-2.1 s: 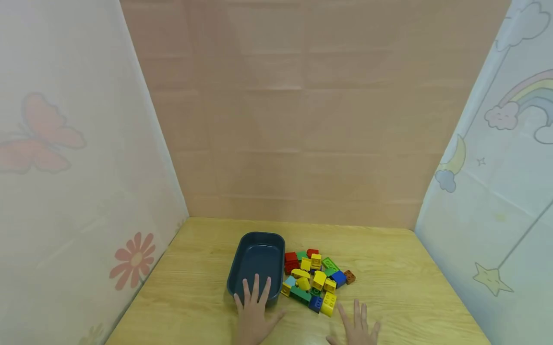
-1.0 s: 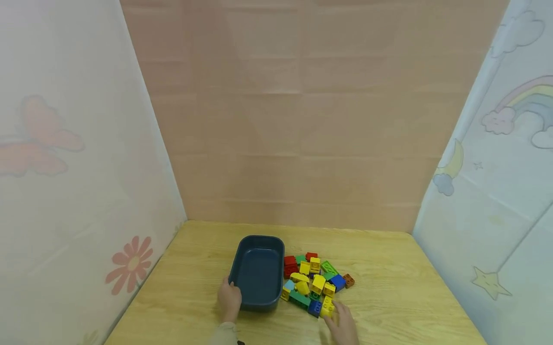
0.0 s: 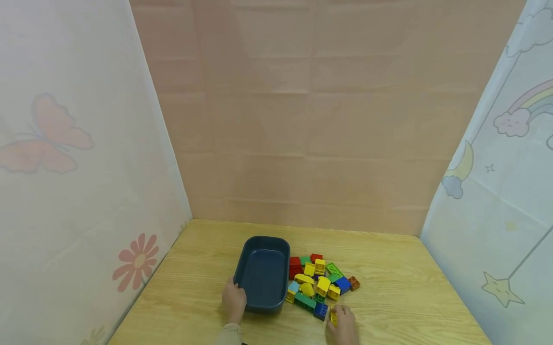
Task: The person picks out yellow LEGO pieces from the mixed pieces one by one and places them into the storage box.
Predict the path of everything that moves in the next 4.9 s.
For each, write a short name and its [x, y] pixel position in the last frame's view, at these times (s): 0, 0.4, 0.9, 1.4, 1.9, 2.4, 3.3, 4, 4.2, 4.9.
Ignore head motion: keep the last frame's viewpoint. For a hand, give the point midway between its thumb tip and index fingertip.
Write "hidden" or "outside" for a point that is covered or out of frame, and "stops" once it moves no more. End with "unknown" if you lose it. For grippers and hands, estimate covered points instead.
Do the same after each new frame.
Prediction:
yellow rectangular LEGO brick: [334, 317] [323, 294] [275, 289] [265, 300] hidden hidden [263, 292] stops
right hand: [335, 325] [325, 302] [282, 301] [266, 306] [260, 313] [261, 312] [304, 296] [340, 297] [340, 296] [337, 300]

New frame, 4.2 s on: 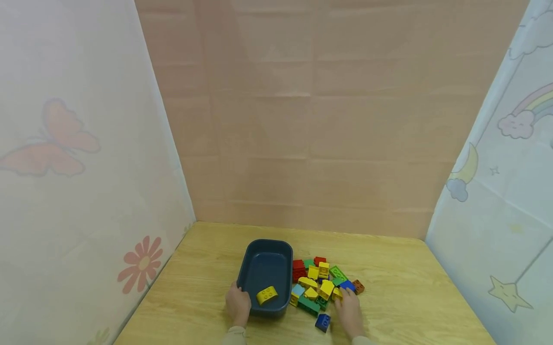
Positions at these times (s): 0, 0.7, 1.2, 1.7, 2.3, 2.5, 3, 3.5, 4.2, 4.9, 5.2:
small yellow square LEGO brick: [337, 292] [338, 296] [337, 299] [337, 300] [336, 293] [334, 284] [310, 279] [281, 286] [276, 301] [270, 303] [270, 303]
right hand: [344, 299] [341, 303] [342, 308] [340, 312] [344, 301] [339, 294] [316, 288] [286, 294] [282, 303] [282, 305] [287, 302]

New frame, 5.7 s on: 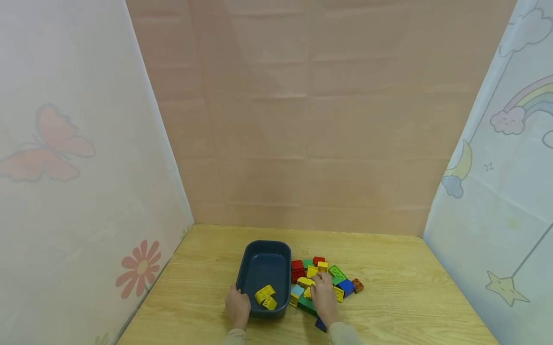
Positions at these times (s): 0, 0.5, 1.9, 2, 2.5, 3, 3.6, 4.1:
chunky yellow LEGO block: [323, 289] [323, 288] [298, 280] [293, 283] [278, 295] [276, 296] stops
right hand: [316, 287] [325, 293] [302, 290] [297, 292] [282, 304] [280, 308] stops

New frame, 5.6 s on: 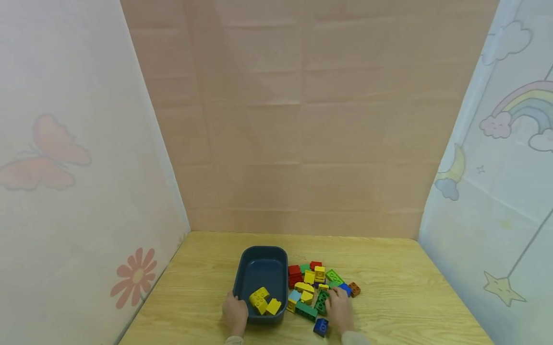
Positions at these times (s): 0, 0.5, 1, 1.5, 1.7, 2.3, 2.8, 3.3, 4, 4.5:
small yellow square LEGO brick: hidden hidden [333, 302] [323, 288] [312, 285] [270, 307] [264, 311] stops
right hand: [332, 299] [333, 307] [337, 307] [325, 291] [313, 288] [272, 312] [266, 317] [267, 314] [268, 318] [299, 297]

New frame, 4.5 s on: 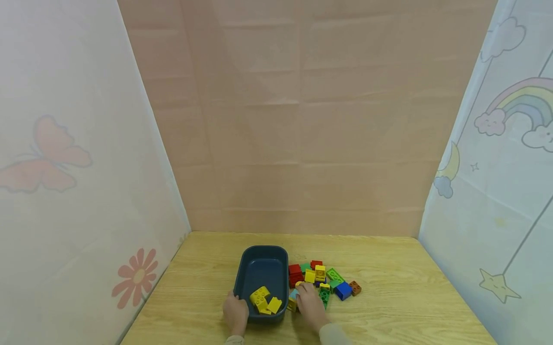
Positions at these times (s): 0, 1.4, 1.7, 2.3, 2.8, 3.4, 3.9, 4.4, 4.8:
small rounded yellow LEGO piece: hidden [304, 286] [293, 281] [275, 294] [272, 299] stops
right hand: [300, 297] [309, 296] [298, 291] [277, 305] [274, 310] [275, 310] [277, 305] [301, 290] [309, 291]

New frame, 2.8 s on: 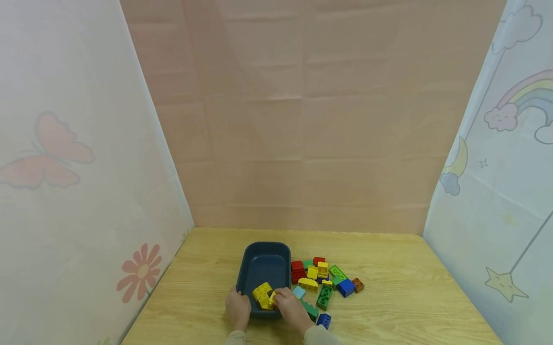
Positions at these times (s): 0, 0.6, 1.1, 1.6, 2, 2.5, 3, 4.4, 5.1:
long curved yellow LEGO piece: [308, 284] [308, 284] [308, 284] [308, 284] [305, 282] [304, 285] [304, 285] [273, 283] [273, 286]
right hand: [275, 307] [277, 307] [279, 302] [303, 287] [311, 288] [315, 295] [315, 294] [282, 289] [285, 298]

